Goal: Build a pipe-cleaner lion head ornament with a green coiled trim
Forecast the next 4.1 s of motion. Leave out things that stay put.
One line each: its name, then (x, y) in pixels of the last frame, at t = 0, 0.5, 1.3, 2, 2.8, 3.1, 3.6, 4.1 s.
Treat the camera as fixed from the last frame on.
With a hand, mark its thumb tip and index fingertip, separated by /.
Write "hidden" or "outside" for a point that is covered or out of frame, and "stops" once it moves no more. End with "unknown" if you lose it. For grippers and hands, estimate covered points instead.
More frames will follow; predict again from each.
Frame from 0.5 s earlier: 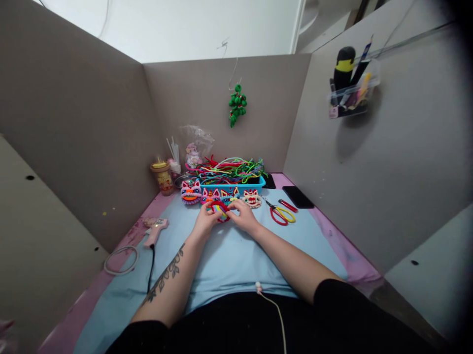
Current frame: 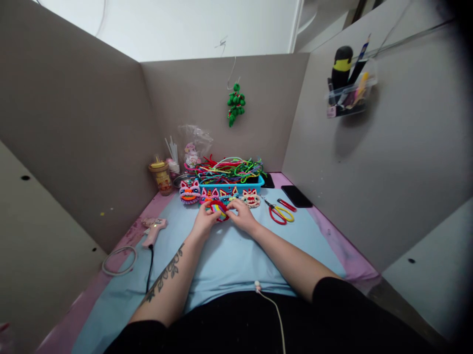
right hand: (228, 211)/(227, 212) (227, 211)/(226, 213) (226, 213)/(223, 214) (228, 222)/(222, 206) (225, 220)/(223, 204) (228, 217)/(224, 204) (225, 223)/(222, 202) (227, 220)/(224, 200)

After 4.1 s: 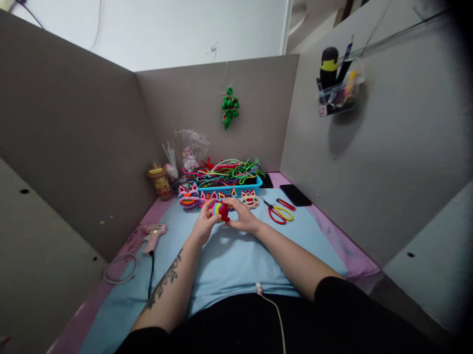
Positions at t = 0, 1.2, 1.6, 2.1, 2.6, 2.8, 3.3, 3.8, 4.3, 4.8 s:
left hand: (221, 216)/(215, 201) (225, 219)/(220, 200) (217, 210)/(209, 199) (212, 210)/(206, 203) (212, 209)/(208, 204) (212, 210)/(209, 204) (210, 209)/(207, 203) stops
right hand: (227, 223)/(222, 203) (227, 226)/(222, 202) (227, 218)/(225, 203) (228, 217)/(224, 217) (228, 220)/(226, 221) (228, 219)/(227, 221) (225, 221)/(228, 220) stops

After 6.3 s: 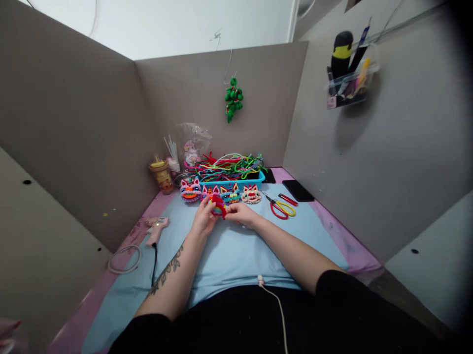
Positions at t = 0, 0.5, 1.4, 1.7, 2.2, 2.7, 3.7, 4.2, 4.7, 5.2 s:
right hand: (224, 218)/(226, 218) (226, 214)/(227, 214) (224, 213)/(225, 213) (223, 212)/(224, 213) (221, 212)/(225, 210) (224, 210)/(227, 204) (226, 205)/(235, 203) stops

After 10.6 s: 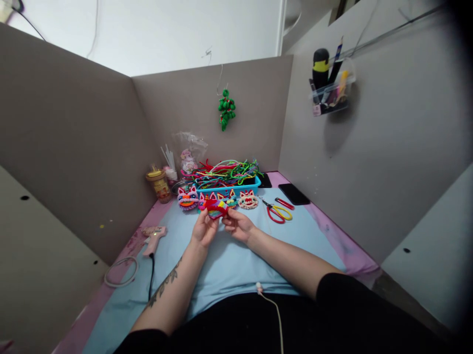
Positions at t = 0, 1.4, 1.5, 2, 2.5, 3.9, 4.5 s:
left hand: (208, 208)/(211, 199) (215, 211)/(213, 200) (215, 211)/(214, 201) (222, 212)/(210, 201) (221, 213)/(216, 203) (224, 212)/(221, 211) (223, 212)/(221, 213)

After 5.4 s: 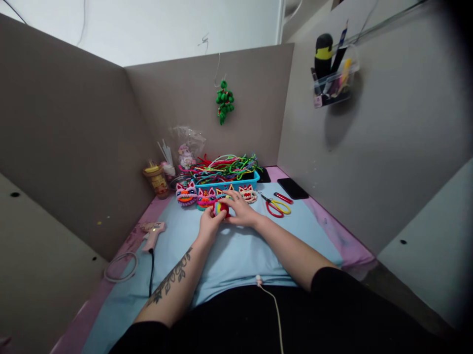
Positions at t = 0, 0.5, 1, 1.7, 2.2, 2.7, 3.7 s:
left hand: (226, 210)/(221, 208) (226, 210)/(221, 207) (229, 218)/(226, 210) (230, 221)/(230, 215) (230, 222)/(229, 215) (219, 207)/(218, 207) (213, 208)/(214, 205)
right hand: (225, 220)/(219, 203) (224, 220)/(220, 201) (229, 203)/(224, 202) (233, 204)/(227, 202) (232, 202)/(229, 202) (234, 194)/(228, 191) (228, 211)/(225, 211)

